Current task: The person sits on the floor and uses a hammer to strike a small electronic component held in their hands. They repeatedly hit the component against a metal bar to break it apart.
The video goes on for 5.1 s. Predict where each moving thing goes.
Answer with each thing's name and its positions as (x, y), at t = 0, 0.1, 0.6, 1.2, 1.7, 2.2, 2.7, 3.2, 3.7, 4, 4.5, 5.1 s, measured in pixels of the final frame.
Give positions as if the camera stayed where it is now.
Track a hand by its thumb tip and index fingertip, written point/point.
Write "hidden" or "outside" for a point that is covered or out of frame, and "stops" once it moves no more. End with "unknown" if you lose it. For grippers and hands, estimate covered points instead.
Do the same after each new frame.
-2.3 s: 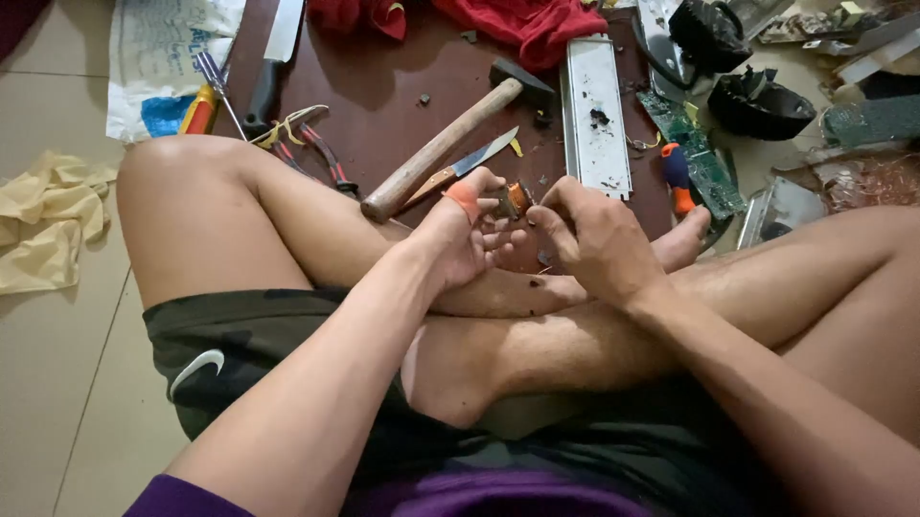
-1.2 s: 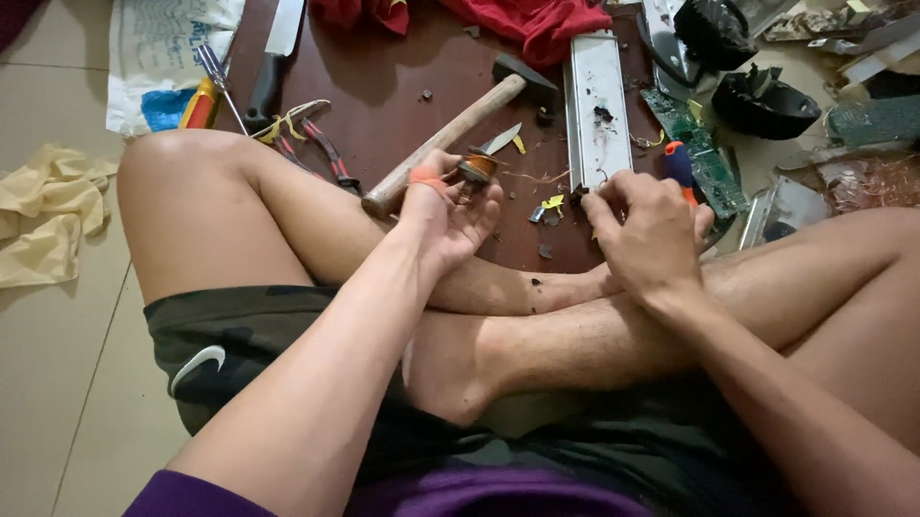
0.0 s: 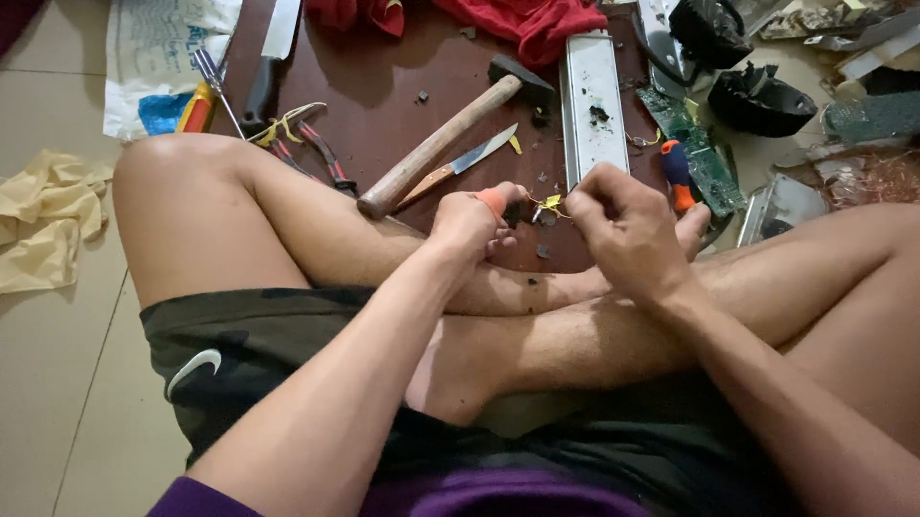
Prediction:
small copper coil component: (513, 208) (506, 202) (515, 213) (528, 216) (533, 223) (544, 231) (514, 205) (530, 206) (530, 213) (533, 222) (526, 220) (534, 202)
thin copper wire strand: (558, 213) (553, 211) (586, 224) (574, 232) (566, 237) (559, 238) (552, 240) (564, 245) (571, 238) (574, 234) (580, 228) hidden
left hand: (530, 193)/(516, 210) (518, 180)/(506, 198) (530, 190)/(528, 196) (528, 198)/(532, 210) (542, 209)/(540, 223) (548, 238)/(541, 222) (522, 187)/(505, 204) (534, 193)/(529, 204) (530, 198)/(529, 206) (540, 205)/(532, 217) (548, 207)/(535, 215) (542, 190)/(534, 204)
right hand: (572, 196)/(569, 205) (567, 218)/(569, 231) (587, 169)/(600, 145) (547, 242)/(549, 241) (554, 221)/(549, 218) (565, 195)/(563, 220) (561, 242)/(568, 270) (537, 194)/(556, 166) (546, 241)/(553, 249) (557, 238)/(547, 229) (591, 193)/(594, 210) (530, 223)/(541, 211)

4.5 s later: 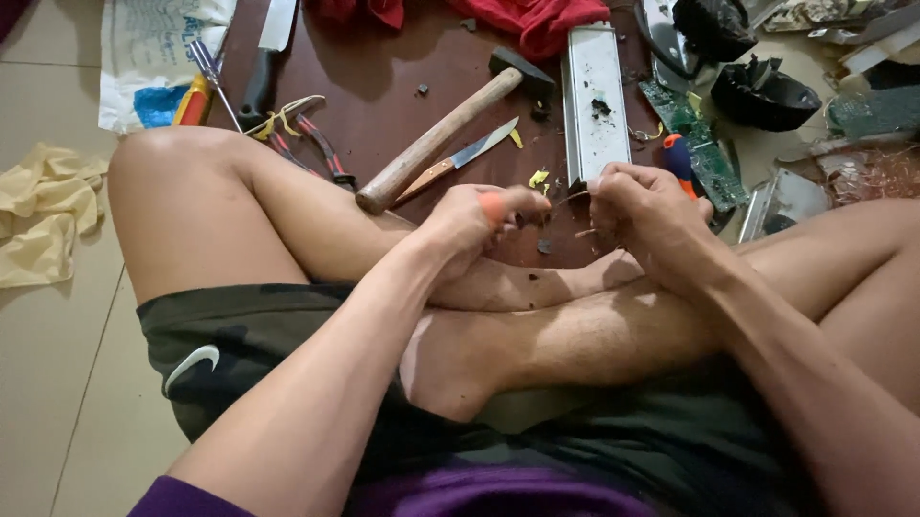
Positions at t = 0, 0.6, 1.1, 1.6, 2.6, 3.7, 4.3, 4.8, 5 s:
small copper coil component: (528, 214) (536, 196) (538, 205) (542, 218) (532, 184) (519, 190) (517, 186) stops
thin copper wire strand: (582, 223) hidden hidden (566, 213) (580, 256) (605, 242) hidden hidden hidden
left hand: (550, 201)/(536, 209) (543, 184)/(535, 198) (551, 193)/(543, 189) (555, 217)/(532, 214) (536, 186)/(522, 174) (519, 176)/(516, 186) (518, 171)/(513, 184) (521, 166)/(512, 183) (524, 164)/(516, 182)
right hand: (593, 187)/(596, 205) (531, 217)/(542, 205) (519, 245)/(534, 269) (593, 192)/(580, 184) (545, 213)/(540, 235) (647, 140)/(635, 145) unknown

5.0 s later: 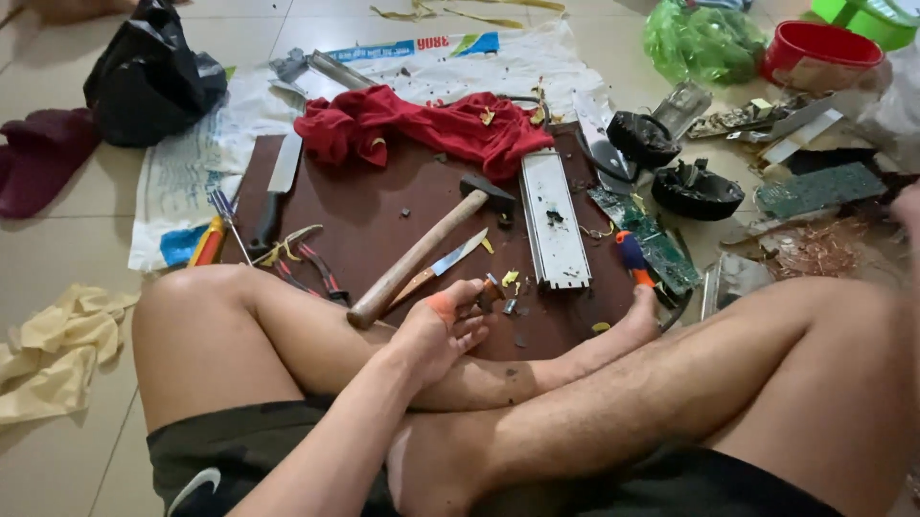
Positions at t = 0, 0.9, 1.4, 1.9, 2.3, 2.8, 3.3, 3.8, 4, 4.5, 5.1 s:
small copper coil component: (487, 293) (500, 305) (506, 303) (504, 314) (503, 311) (506, 316) (507, 320) (502, 311) (500, 310) (504, 312) (509, 309)
left hand: (489, 281)/(486, 294) (502, 287)/(500, 295) (498, 293)/(499, 304) (506, 317)/(500, 293) (504, 318)/(497, 290) (515, 329)/(504, 296) (511, 340)/(510, 303) (507, 323)/(498, 294) (514, 333)/(505, 293) (491, 303)/(494, 290) (511, 308)/(501, 301)
right hand: (844, 139)/(841, 138) (500, 317)/(508, 275) (511, 296)/(506, 302) (505, 297)/(503, 307) (501, 319)/(502, 294) (510, 332)/(506, 294) (514, 340)/(505, 308) (523, 328)/(522, 287) (503, 317)/(500, 301) (510, 328)/(511, 295) (508, 323)/(509, 299)

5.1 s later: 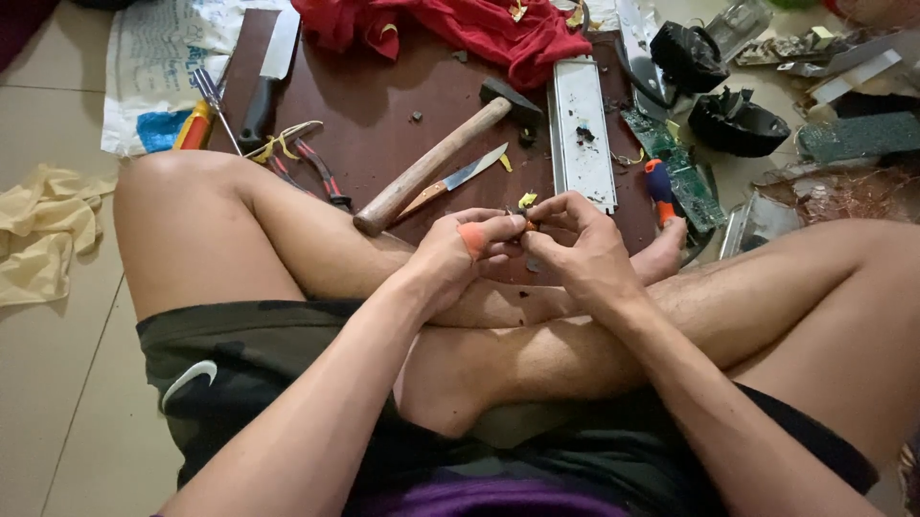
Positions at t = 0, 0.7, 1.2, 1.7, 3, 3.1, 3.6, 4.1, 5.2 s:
small copper coil component: (526, 223) (516, 229) (516, 230) (522, 239) (514, 230) (517, 230) (519, 232) (506, 219) (501, 226)
left hand: (531, 220)/(517, 215) (517, 244)/(512, 210) (514, 243)/(519, 209) (525, 239)/(515, 214) (506, 218)/(514, 200) (509, 219)/(517, 201) (515, 214)/(518, 205) (508, 204)/(512, 217) (494, 194)/(515, 236)
right hand: (524, 237)/(527, 212) (521, 230)/(517, 213) (528, 246)/(522, 210) (525, 243)/(518, 215) (520, 231)/(523, 229) (527, 231)/(526, 230) (538, 230)/(535, 236) (540, 220)/(535, 214) (500, 243)/(512, 219)

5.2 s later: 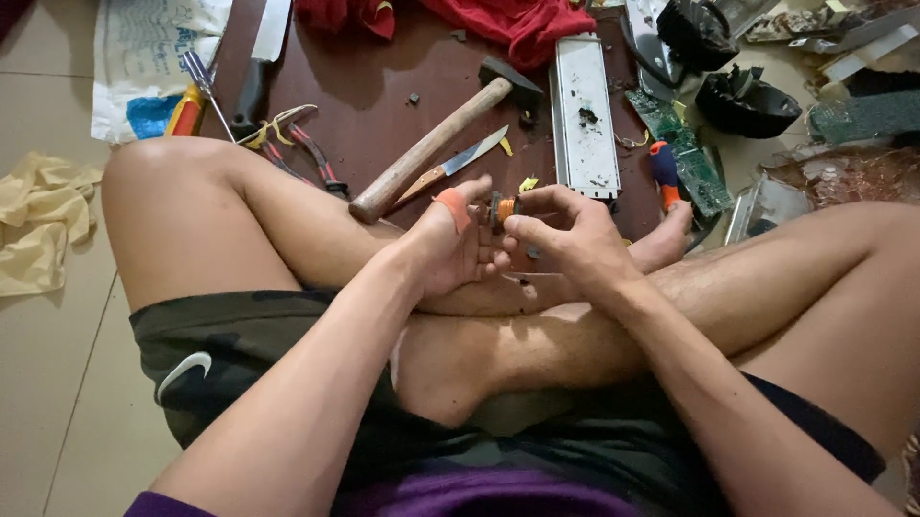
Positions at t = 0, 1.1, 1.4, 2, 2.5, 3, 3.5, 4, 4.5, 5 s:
small copper coil component: (502, 211) (530, 213) (538, 210) (533, 213) (533, 206) (536, 232) (607, 200) (580, 171) (599, 136) (602, 138)
wooden-handled hammer: (441, 141) (441, 141) (441, 141) (441, 141) (441, 141) (441, 141) (441, 141) (441, 141) (458, 120) (543, 141)
left hand: (494, 178)/(516, 222) (542, 202)/(538, 213) (519, 194)/(522, 200) (520, 207)/(514, 196) (513, 200)/(513, 202) (528, 214)/(519, 218) (511, 198)/(514, 202) (497, 84)/(471, 42) (455, 149)/(435, 131) (547, 171)/(525, 224)
right hand: (500, 229)/(512, 205) (531, 214)/(535, 197) (548, 209)/(534, 195) (537, 214)/(524, 205) (546, 203)/(535, 201) (521, 202)/(513, 217) (602, 173)/(572, 184) (592, 168)/(583, 146) (590, 138)/(606, 122) (578, 159)/(600, 132)

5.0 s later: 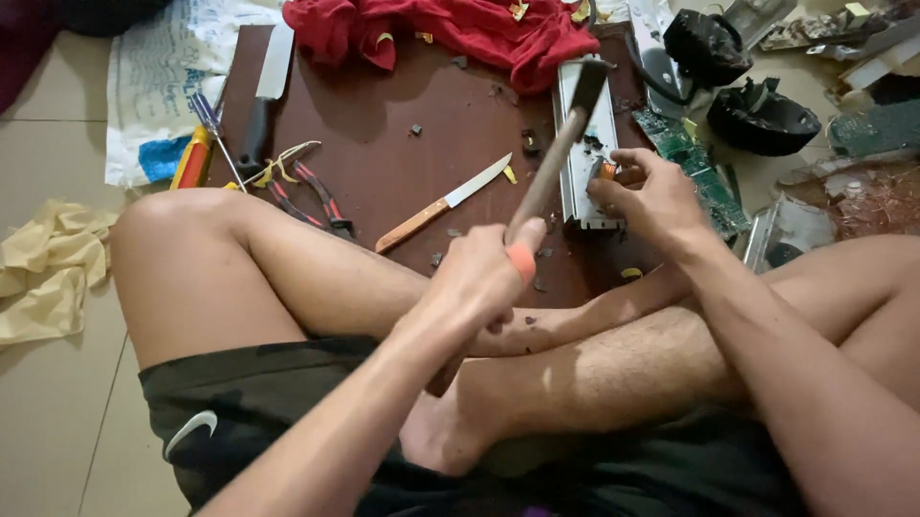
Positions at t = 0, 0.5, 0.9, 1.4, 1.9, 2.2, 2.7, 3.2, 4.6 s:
small copper coil component: (605, 172) (610, 173) (608, 174) (603, 175) (598, 176) (569, 174) hidden hidden (577, 232)
wooden-handled hammer: (539, 194) (575, 196) (573, 189) (573, 184) (495, 184) (488, 165) (474, 170) (452, 200) (446, 204)
left hand: (543, 225)/(525, 272) (559, 250)/(534, 272) (569, 240)/(547, 233) (565, 231)/(535, 247) (500, 211)/(485, 227) (490, 207)/(474, 216) (471, 212)/(463, 204) (458, 214)/(441, 198) (528, 265)/(503, 262)
right hand: (580, 197)/(603, 164) (587, 198)/(602, 168) (583, 198)/(601, 166) (592, 198)/(601, 168) (590, 190)/(601, 173) (588, 193)/(589, 185) (512, 248)/(505, 218) (525, 236)/(524, 206) (561, 229)/(588, 222)

